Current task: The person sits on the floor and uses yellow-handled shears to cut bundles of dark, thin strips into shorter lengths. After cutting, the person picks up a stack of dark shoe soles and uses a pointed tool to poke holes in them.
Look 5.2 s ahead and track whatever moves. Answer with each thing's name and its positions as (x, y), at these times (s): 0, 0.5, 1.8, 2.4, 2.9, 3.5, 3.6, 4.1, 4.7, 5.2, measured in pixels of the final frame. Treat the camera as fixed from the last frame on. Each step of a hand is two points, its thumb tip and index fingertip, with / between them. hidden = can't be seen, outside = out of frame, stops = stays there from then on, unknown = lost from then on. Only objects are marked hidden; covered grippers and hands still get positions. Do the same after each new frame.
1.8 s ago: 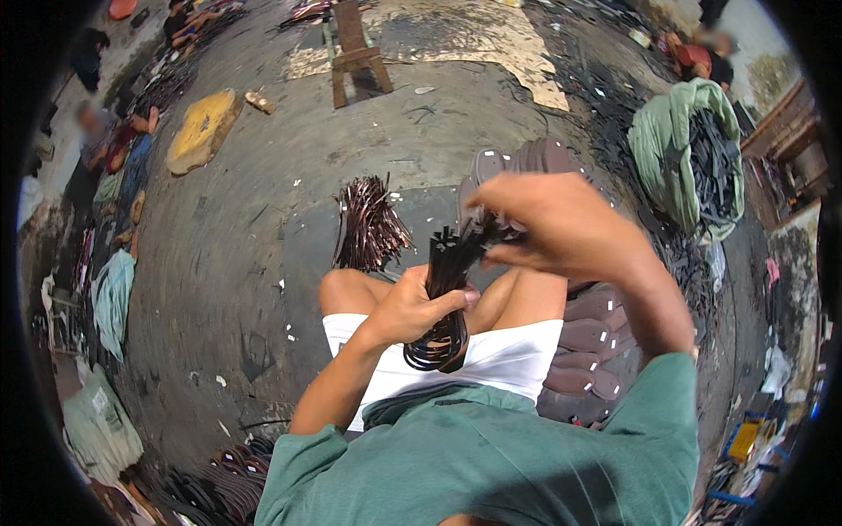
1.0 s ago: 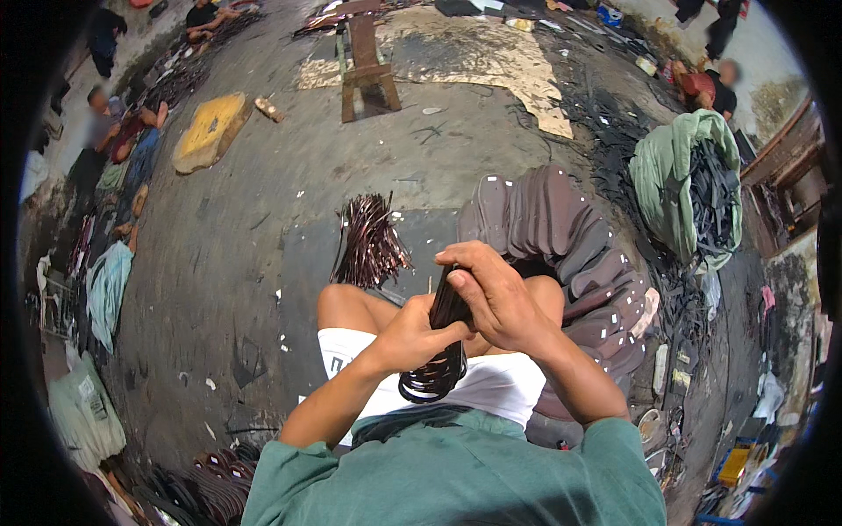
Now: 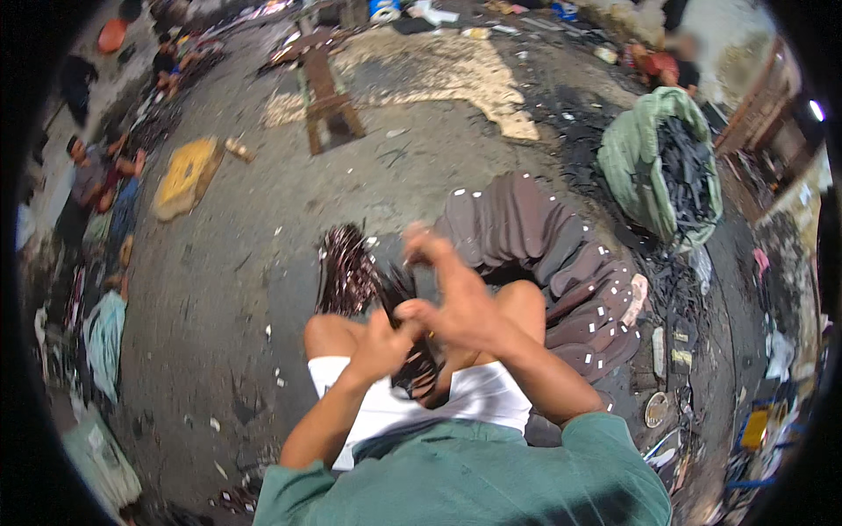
bundle of long dark strips: (410, 335) (358, 290) (325, 349) (345, 322) (327, 336) (331, 291) (335, 289) (345, 299) (343, 303) (339, 295)
yellow-handled shears: hidden (401, 327) (401, 327) (401, 327) (400, 323) (429, 321) (405, 336) (403, 324) (421, 328) (411, 355)
left hand: (419, 313)/(419, 302) (336, 243)/(350, 259) (320, 337)/(324, 343) (366, 324)/(348, 302) (338, 321)/(337, 331) (343, 291)/(348, 293) (351, 292)/(349, 287) (363, 328)/(353, 288) (365, 314)/(364, 303) (362, 305)/(348, 278)
right hand: (400, 314)/(420, 252) (414, 346)/(412, 296) (384, 380)/(375, 353) (386, 287)/(380, 256) (411, 331)/(415, 314) (439, 326)/(408, 336) (429, 346)/(390, 358) (440, 320)/(382, 356) (462, 331)/(415, 373) (437, 372)/(408, 387)

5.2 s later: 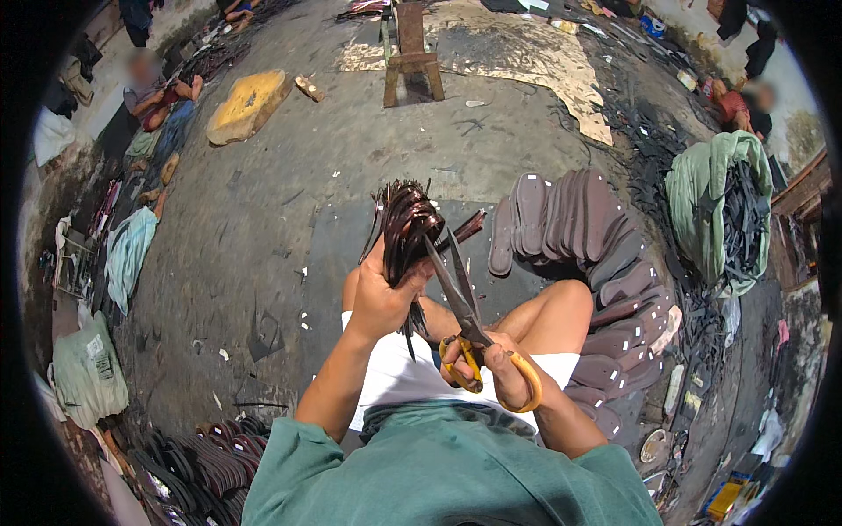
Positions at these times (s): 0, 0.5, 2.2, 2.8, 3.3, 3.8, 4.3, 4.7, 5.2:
bundle of long dark strips: (405, 250) (416, 252) (428, 296) (432, 290) (395, 206) (399, 210) (413, 207) hidden hidden
yellow-handled shears: (472, 329) (476, 330) (485, 342) (488, 330) (574, 299) (621, 351) (606, 443) (606, 459) (610, 455)
left hand: (428, 266)/(419, 234) (438, 286)/(424, 234) (416, 307)/(442, 283) (421, 304)/(460, 267) (409, 204)/(402, 209) (409, 214)/(389, 202) (418, 210)/(395, 202) (482, 210)/(465, 196) (618, 334)/(595, 291)
right hand: (499, 352)/(455, 361) (513, 334)/(449, 364) (475, 346)/(460, 368) (509, 329)/(471, 365) (573, 297)/(552, 310) (613, 348)/(611, 355) (596, 441)/(595, 446) (601, 454)/(598, 465) (594, 466)/(598, 471)

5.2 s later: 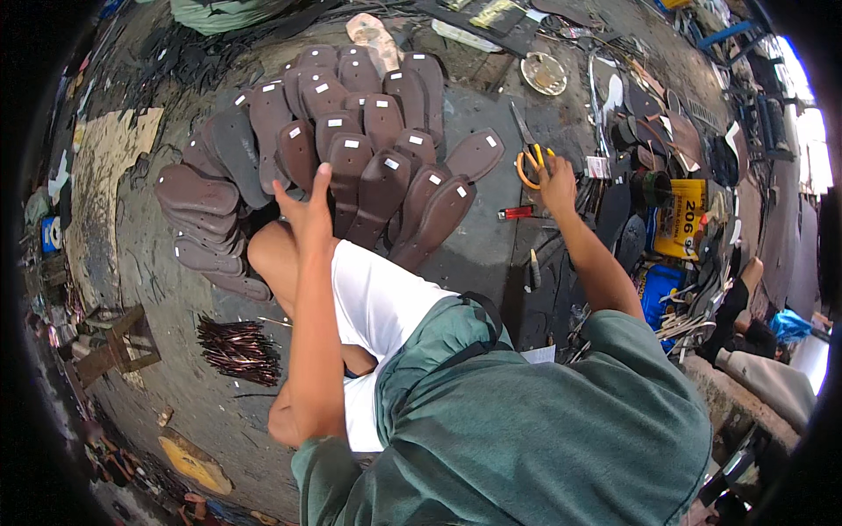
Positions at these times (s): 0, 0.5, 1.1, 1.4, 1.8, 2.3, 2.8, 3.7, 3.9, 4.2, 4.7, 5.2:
stack of brown shoe soles: (382, 191) (379, 193) (403, 191) (394, 193) (350, 165) (297, 170) (329, 160) (385, 162) stops
stack of brown shoe soles: (434, 217) (429, 214) (449, 198) (449, 197) (443, 155) (374, 144) (383, 152) (439, 149) (443, 160) (419, 147) (407, 128) (406, 147)
left hand: (325, 171)/(279, 188) (362, 178)/(321, 185) (408, 181)/(368, 162) (395, 176)/(340, 174) (339, 157)/(307, 161) (277, 165)/(256, 170) (302, 154)/(276, 156) (325, 160)/(302, 157) (312, 166)/(293, 164) (375, 154)/(354, 144) (369, 163)/(330, 143) (279, 155)/(276, 163)
right hand: (542, 169)/(552, 162) (435, 203)/(459, 198) (454, 163)/(444, 178) (450, 173)/(452, 177) (441, 131)/(434, 132) (358, 138)/(400, 129) (363, 143)/(406, 117) (436, 135)/(471, 104) (446, 128)/(462, 120) (422, 118)/(449, 108) (387, 150)/(437, 120) (585, 205)/(592, 198)

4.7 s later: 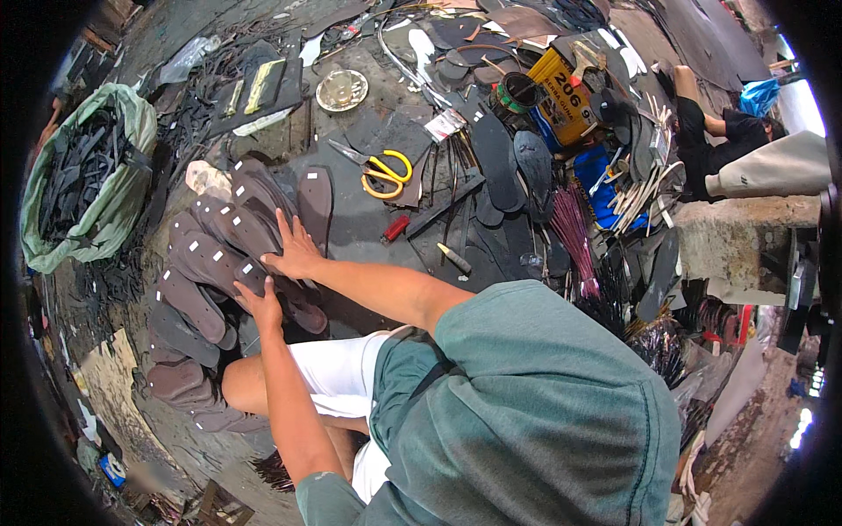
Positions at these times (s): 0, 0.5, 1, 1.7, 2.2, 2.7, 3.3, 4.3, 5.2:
blue-gray shoe sole: (534, 168) (534, 168) (534, 168) (534, 168) (531, 163) (490, 146) (480, 135) stops
left hand: (267, 277)/(234, 282) (206, 319)/(211, 324) (216, 320)/(225, 328) (212, 320)/(221, 325) (215, 319)/(224, 324) (216, 320)/(225, 326) (217, 320)/(225, 329) (212, 320)/(219, 330) (209, 310)/(219, 311)
right hand: (265, 261)/(284, 208) (448, 171)/(454, 157) (538, 220)/(546, 213) (466, 235)/(491, 225) (527, 199)/(554, 182) (495, 184)/(521, 161) (489, 170)/(521, 142) (615, 142)/(622, 143) (582, 49)/(600, 39)

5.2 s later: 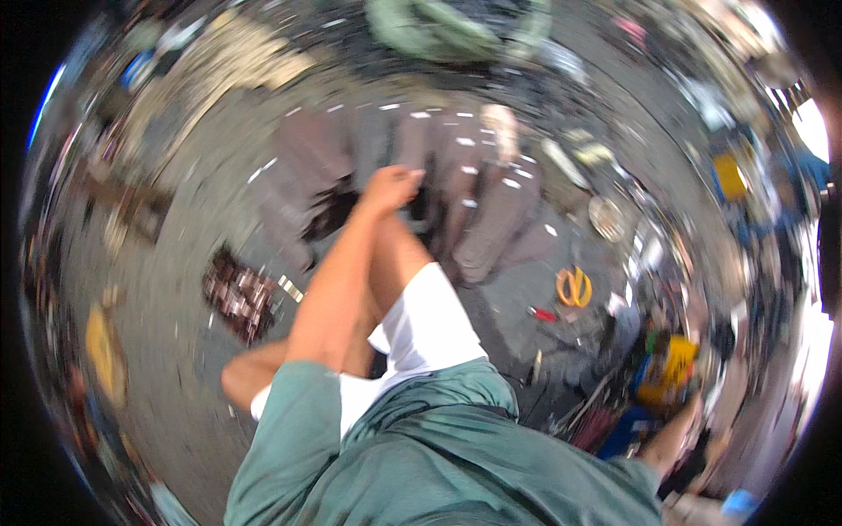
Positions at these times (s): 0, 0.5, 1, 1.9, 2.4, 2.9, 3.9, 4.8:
pile of short dark glossy strips: (241, 295) (241, 295) (220, 306) (217, 308) (223, 297) stops
pointed blade tool with black handle: hidden (636, 295) (519, 219) (441, 212) (411, 209) (370, 212) (374, 216) (338, 199)
stack of brown soles with dark gray undersides: (280, 210) (280, 210) (280, 210) (280, 210) (269, 208) (263, 202) (211, 249) (230, 413)
left hand: (420, 173)/(413, 181) (320, 199)/(318, 199) (277, 277)/(260, 280) (238, 305)/(208, 325) (276, 216)/(268, 239) (281, 200)/(260, 220) (250, 251)/(219, 260) (261, 411)/(238, 426)
right hand: (705, 359)/(718, 364) (646, 276)/(650, 275) (501, 244)/(508, 232) (438, 248)/(449, 233) (410, 190)/(413, 178) (370, 188)/(367, 187) (380, 180)/(377, 181) (319, 137)/(328, 124)

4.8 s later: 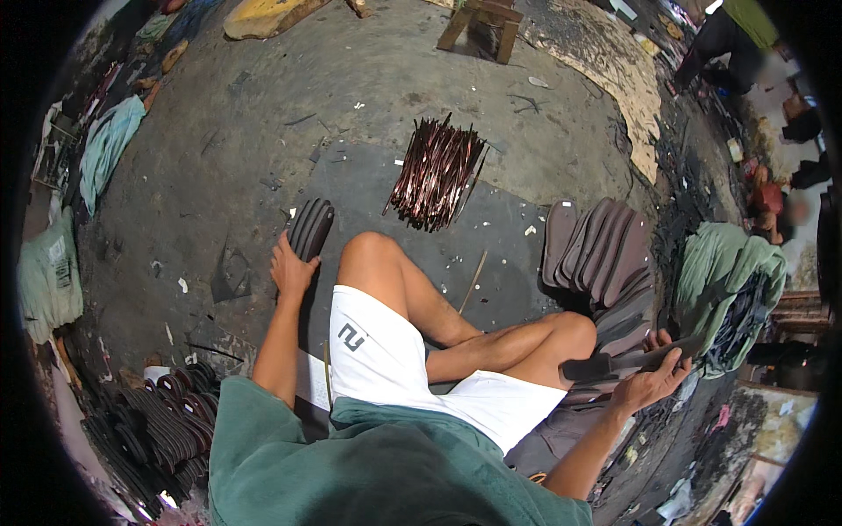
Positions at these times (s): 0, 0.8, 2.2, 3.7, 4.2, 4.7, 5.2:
pointed blade tool with black handle: (629, 360) (633, 368) (534, 411) (560, 378) (562, 367) (546, 390) (538, 403)
stack of brown soles with dark gray undersides: (309, 231) (310, 230) (494, 277) (499, 248) (495, 220) (521, 262) (503, 288)
left hand: (315, 254)/(281, 227) (319, 264)/(285, 229) (477, 349)/(492, 282) (491, 298)/(489, 264) (499, 240)/(490, 216) (511, 313)/(520, 258) (487, 324)/(505, 271)
right hand: (680, 351)/(681, 344) (669, 342)/(672, 332) (510, 394)/(522, 361) (546, 361)/(551, 336) (554, 345)/(557, 323) (528, 360)/(532, 333) (523, 386)/(530, 356)

